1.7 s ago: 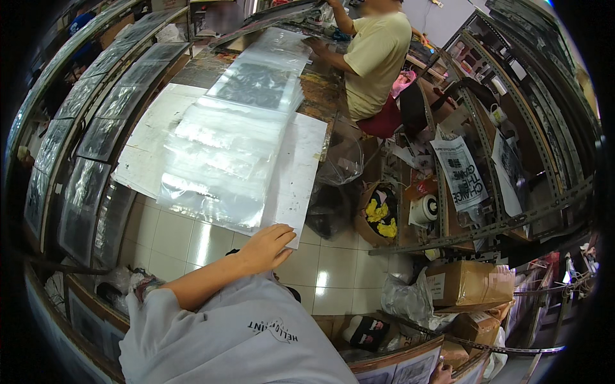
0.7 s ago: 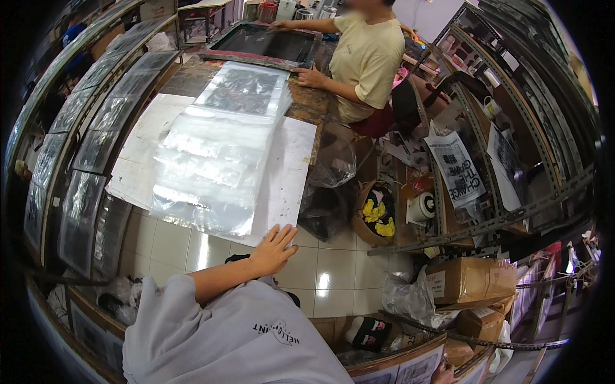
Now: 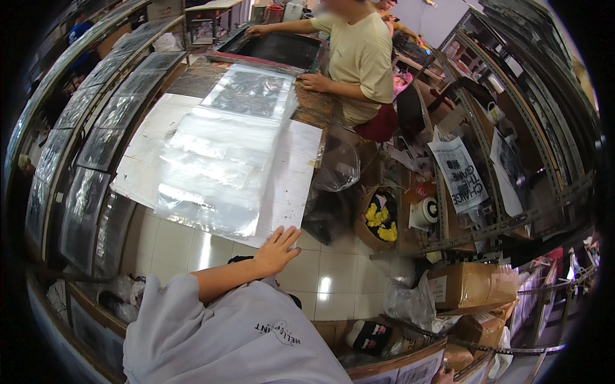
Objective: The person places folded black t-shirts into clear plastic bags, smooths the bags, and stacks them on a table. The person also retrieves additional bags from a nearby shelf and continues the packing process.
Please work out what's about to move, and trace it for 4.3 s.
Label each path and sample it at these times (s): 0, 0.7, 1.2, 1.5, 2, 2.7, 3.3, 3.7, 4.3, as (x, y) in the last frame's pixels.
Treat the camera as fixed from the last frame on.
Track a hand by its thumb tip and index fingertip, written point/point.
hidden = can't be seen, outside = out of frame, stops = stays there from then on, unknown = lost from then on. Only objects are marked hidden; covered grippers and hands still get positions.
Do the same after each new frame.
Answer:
left hand: (288, 256)/(298, 249) (289, 257)/(299, 248) (291, 262)/(300, 249) (289, 260)/(297, 250) (291, 264)/(297, 251) (290, 261)/(299, 250) (288, 262)/(299, 251) (298, 257)/(302, 242) (266, 154)/(273, 128)

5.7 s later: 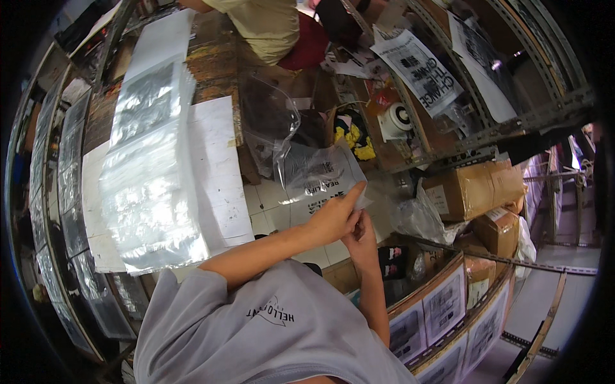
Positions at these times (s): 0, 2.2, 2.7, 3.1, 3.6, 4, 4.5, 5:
clear plastic bag with black print: (322, 180) (476, 247) (483, 258) (480, 261) (482, 255) (483, 250) (483, 251) (479, 255)
left hand: (356, 213)/(361, 182) (407, 227)/(418, 219) (429, 244)/(436, 234) (431, 244)/(437, 231) (432, 243)/(437, 233) (438, 245)/(441, 237) (446, 245)/(449, 237) (450, 240)/(451, 233)
right hand: (338, 231)/(353, 207) (528, 278)/(528, 274) (525, 286)/(524, 283) (524, 289)/(523, 285) (525, 282)/(524, 279) (525, 278)/(524, 276) (523, 279)/(522, 277) (519, 279)/(518, 277)

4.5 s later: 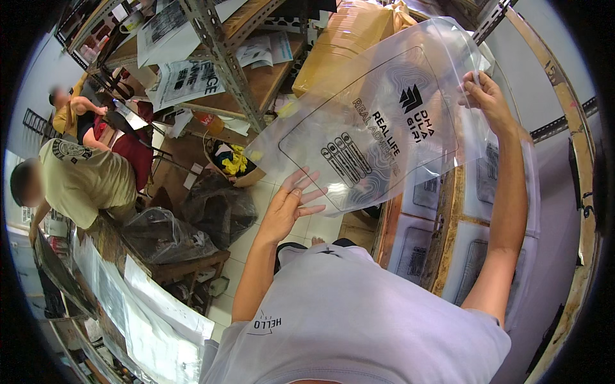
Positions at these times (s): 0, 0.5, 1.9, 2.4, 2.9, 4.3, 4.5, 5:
clear plastic bag with black print: (371, 125) (372, 134) (391, 129) (470, 148) (481, 163) (486, 173) (487, 172) hidden
left hand: (299, 187)/(306, 170) (296, 179)/(304, 164) (299, 180)/(301, 166) (265, 186)/(274, 173) (225, 221)/(259, 191) (231, 244)/(260, 218) (228, 252)/(257, 227) outside
right hand: (468, 82)/(465, 80) (465, 86)/(463, 86) (475, 91)/(473, 90) (520, 140)/(518, 137) (535, 178)/(536, 174) (540, 187)/(542, 182) (540, 178)/(544, 173) (502, 93)/(500, 84)

